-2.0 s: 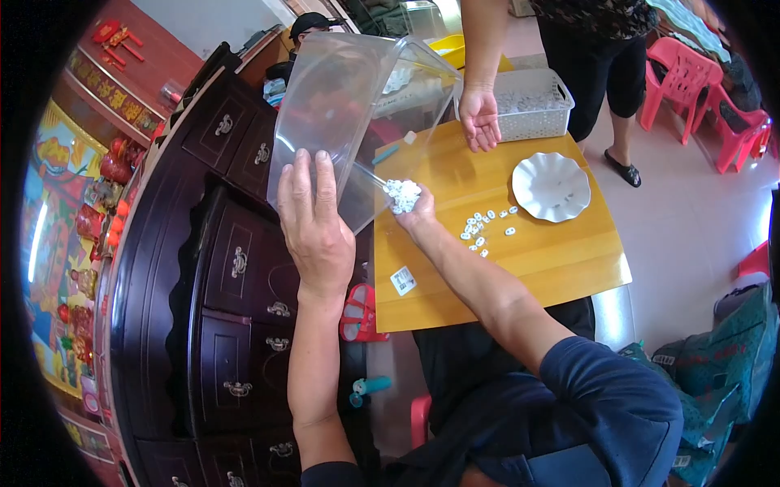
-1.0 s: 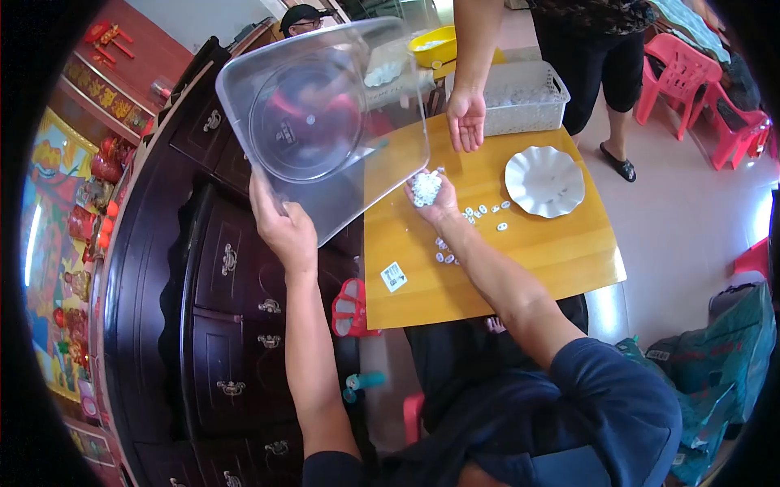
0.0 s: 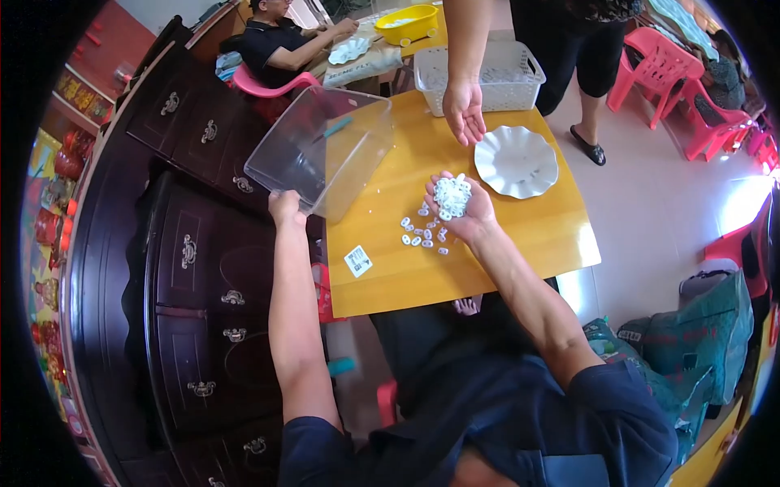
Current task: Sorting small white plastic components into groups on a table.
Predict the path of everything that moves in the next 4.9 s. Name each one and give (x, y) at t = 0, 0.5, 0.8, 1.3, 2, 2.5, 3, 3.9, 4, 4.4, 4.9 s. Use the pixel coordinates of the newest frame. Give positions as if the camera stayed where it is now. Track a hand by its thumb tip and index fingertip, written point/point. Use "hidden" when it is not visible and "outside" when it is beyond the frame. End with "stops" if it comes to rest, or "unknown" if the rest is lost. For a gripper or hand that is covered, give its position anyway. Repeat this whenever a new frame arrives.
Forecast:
clear plastic bin: (322, 149) (352, 153) stops
handful of white plastic pieces: (452, 196) (479, 196) (496, 183) (504, 134) (493, 125) (492, 127) (481, 198) (430, 252) (432, 249) (444, 240) (451, 229)
left hand: (296, 193)/(290, 181) (283, 184)/(276, 186) (437, 191)/(428, 174) (502, 139)/(504, 123) (519, 138)/(509, 114) (491, 146)/(475, 106) (515, 197)/(499, 160) (449, 214)/(461, 203) (450, 214)/(461, 202) (449, 217)/(460, 202) (453, 210)/(452, 198)
right hand: (461, 176)/(445, 173) (475, 173)/(457, 166) (494, 157)/(479, 150) (513, 111)/(495, 110) (511, 110)/(497, 97) (499, 103)/(485, 89) (530, 164)/(515, 150) (506, 213)/(479, 204) (508, 213)/(481, 203) (512, 208)/(488, 199) (500, 202)/(480, 193)

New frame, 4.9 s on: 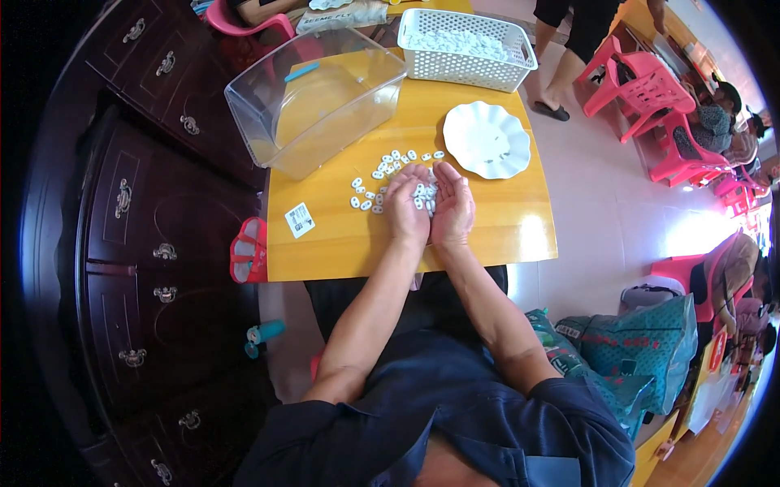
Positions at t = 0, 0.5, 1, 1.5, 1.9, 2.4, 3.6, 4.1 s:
handful of white plastic pieces: (425, 196) (422, 195) (408, 193) stops
left hand: (412, 177)/(413, 164) (384, 178)/(381, 161) (377, 173)/(372, 157) (339, 171)/(351, 156) (327, 189)/(335, 176) (334, 180)/(337, 166) (311, 185)/(343, 175) (341, 177)/(345, 167)
right hand: (465, 177)/(444, 164) (466, 177)/(447, 164) (481, 177)/(463, 162) (473, 187)/(458, 173) (425, 203)/(435, 182) (415, 183)/(428, 162) (394, 265)/(386, 233) (413, 264)/(405, 253)

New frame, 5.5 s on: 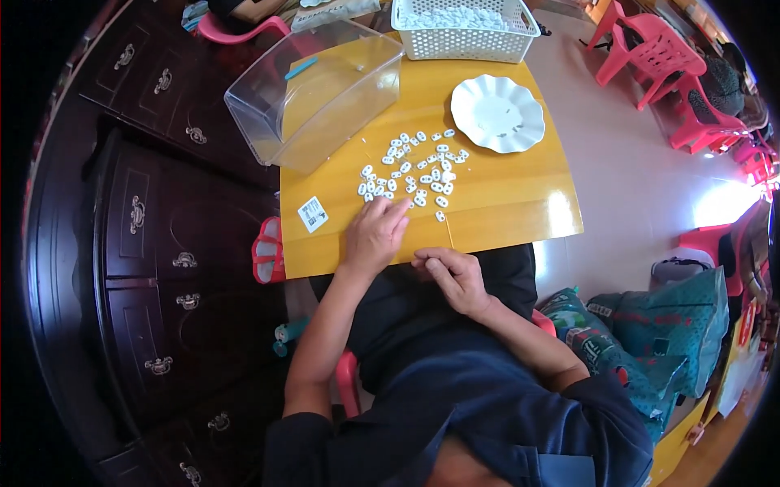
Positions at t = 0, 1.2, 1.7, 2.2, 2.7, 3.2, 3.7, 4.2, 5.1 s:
small white oval plastic piece: (411, 205) (458, 233) (457, 232) (459, 228) (463, 226) (460, 226) (452, 233) (451, 239) (441, 237)
left hand: (403, 219)/(407, 203) (442, 224)/(442, 221) (403, 181)/(403, 175) (406, 170)/(405, 167) (418, 182)/(413, 182) (418, 181)/(410, 181) (455, 229)/(446, 233) (446, 239)/(445, 237) (427, 231)/(428, 233)
right hand: (429, 261)/(419, 256) (462, 232)/(459, 234) (463, 230)/(460, 224) (463, 229)/(462, 221) (465, 228)/(464, 220) (464, 227)/(462, 219) (456, 238)/(449, 237) (451, 243)/(446, 244) (447, 240)/(444, 232)

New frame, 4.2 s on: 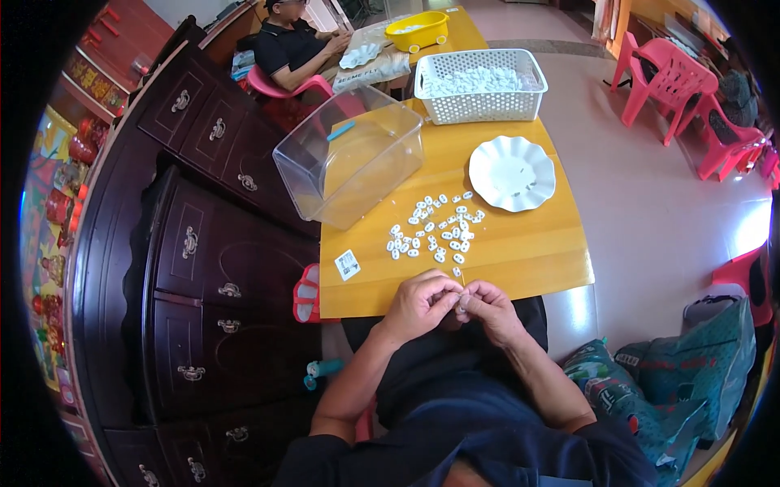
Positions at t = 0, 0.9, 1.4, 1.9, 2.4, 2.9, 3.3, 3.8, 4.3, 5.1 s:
small white oval plastic piece: (464, 292) (456, 291) (457, 294) (458, 292) (460, 292) (467, 284) (470, 281) (468, 282) (471, 281) (491, 267)
small white oval plastic piece: (440, 254) (440, 254) (440, 254) (440, 254) (440, 254) (440, 254) (438, 257) (450, 280) (451, 281) (493, 313)
left hand: (457, 293)/(456, 291) (442, 285)/(443, 287) (447, 289)/(446, 291) (449, 288)/(449, 288) (453, 289)/(453, 289) (430, 266)/(433, 253) (434, 263)/(435, 254) (445, 281)/(449, 277) (446, 279)/(455, 274) (490, 315)/(492, 307)
right hand: (464, 296)/(460, 297) (461, 293)/(459, 286) (460, 295)/(459, 288) (462, 294)/(461, 287) (463, 293)/(463, 288) (469, 286)/(471, 279) (472, 283)/(473, 277) (470, 285)/(471, 279) (473, 283)/(473, 277) (496, 269)/(494, 263)

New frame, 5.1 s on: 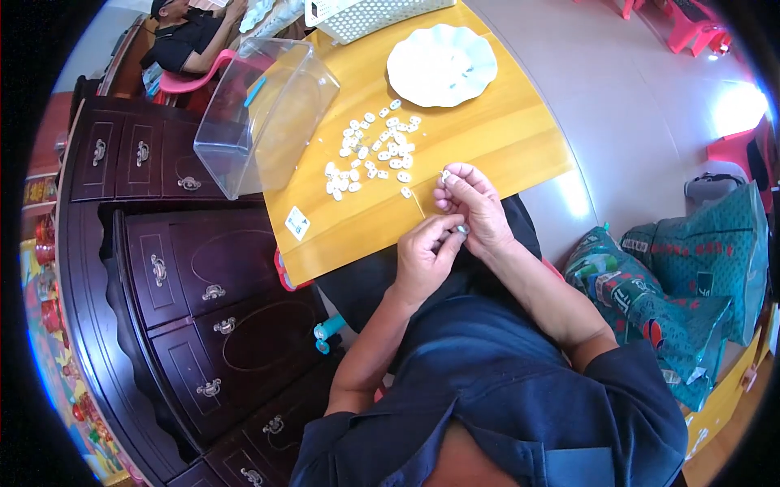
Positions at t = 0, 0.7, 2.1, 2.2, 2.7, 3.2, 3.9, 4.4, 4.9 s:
small white oval plastic piece: (445, 177) (421, 204) (415, 206) (415, 208) (416, 211) (421, 211) (445, 198) (475, 163) (467, 164)
small white oval plastic piece: (462, 229) (394, 207) (412, 209) (412, 211) (412, 215) (418, 214) (444, 201) (475, 166) (466, 167)
small white oval plastic piece: (406, 192) (406, 192) (406, 192) (406, 192) (406, 192) (406, 192) (406, 192) (410, 195) (424, 213)
left hand: (460, 231)/(460, 221) (392, 213)/(389, 199) (424, 220)/(411, 195) (423, 217)/(414, 195) (419, 217)/(415, 200) (422, 215)/(418, 201) (394, 214)/(391, 197) (407, 202)/(407, 196) (418, 214)/(416, 213)
right hand: (450, 178)/(447, 170) (424, 205)/(421, 199) (422, 205)/(418, 208) (424, 205)/(419, 210) (423, 203)/(418, 217) (428, 204)/(422, 219) (447, 188)/(454, 199) (473, 153)/(490, 157) (432, 210)/(430, 202)

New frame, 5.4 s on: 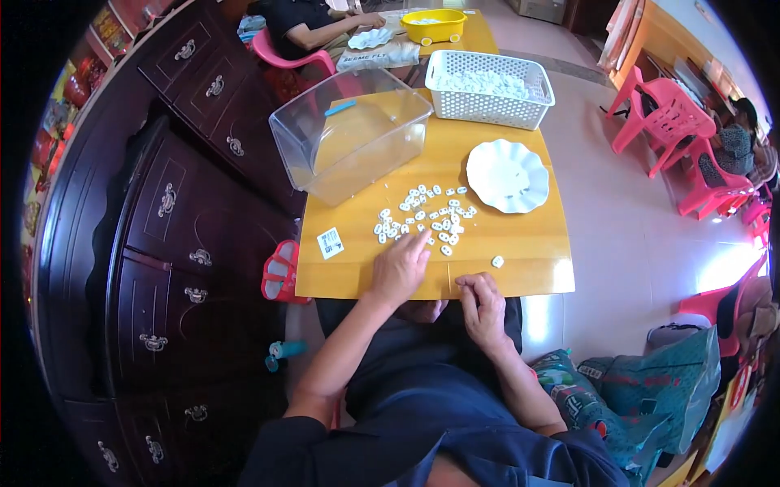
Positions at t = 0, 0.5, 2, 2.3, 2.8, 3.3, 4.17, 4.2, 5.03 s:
left hand: (428, 252)/(428, 235) (423, 233)/(424, 219) (424, 295)/(422, 277) (424, 301)/(425, 294) (429, 283)/(430, 281) (445, 280)/(446, 279) (446, 282)/(447, 281) (445, 282)/(447, 281) (439, 252)/(444, 243)

